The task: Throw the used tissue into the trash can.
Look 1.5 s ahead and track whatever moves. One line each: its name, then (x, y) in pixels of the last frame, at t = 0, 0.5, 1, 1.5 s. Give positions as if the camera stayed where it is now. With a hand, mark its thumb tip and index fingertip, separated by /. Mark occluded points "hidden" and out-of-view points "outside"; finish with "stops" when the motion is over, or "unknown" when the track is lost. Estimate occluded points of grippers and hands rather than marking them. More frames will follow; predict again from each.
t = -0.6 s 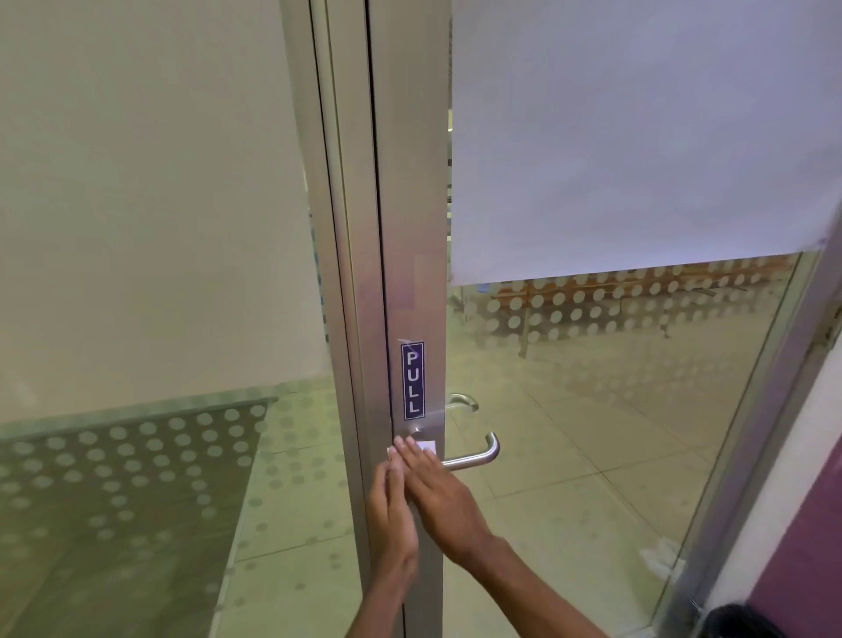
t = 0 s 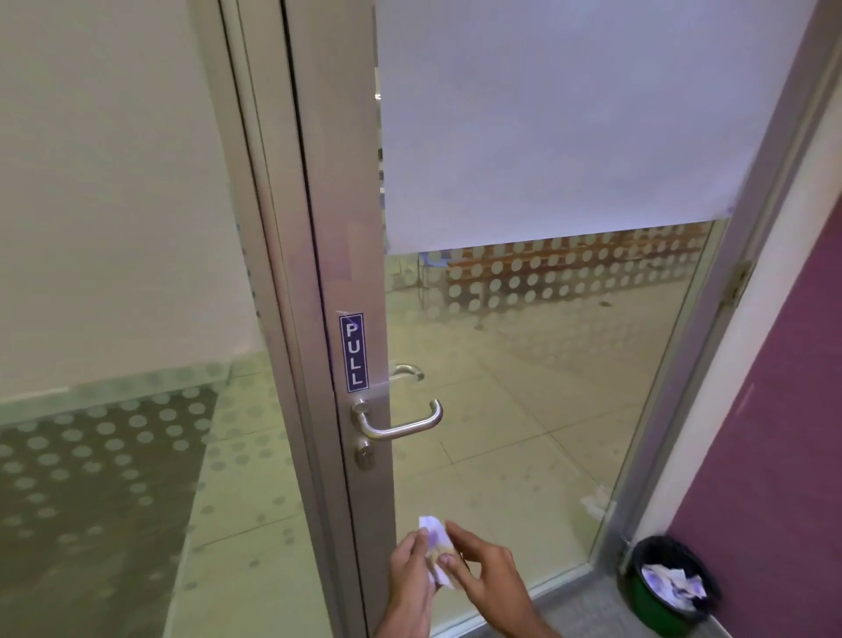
white tissue: (435, 549) (646, 564) (717, 532) (718, 492)
left hand: (427, 535)/(442, 537) (637, 563)/(647, 543) (715, 539)/(718, 532) (720, 500)/(719, 493)
right hand: (443, 557)/(440, 526) (654, 572)/(651, 564) (734, 546)/(718, 527) (733, 498)/(730, 505)

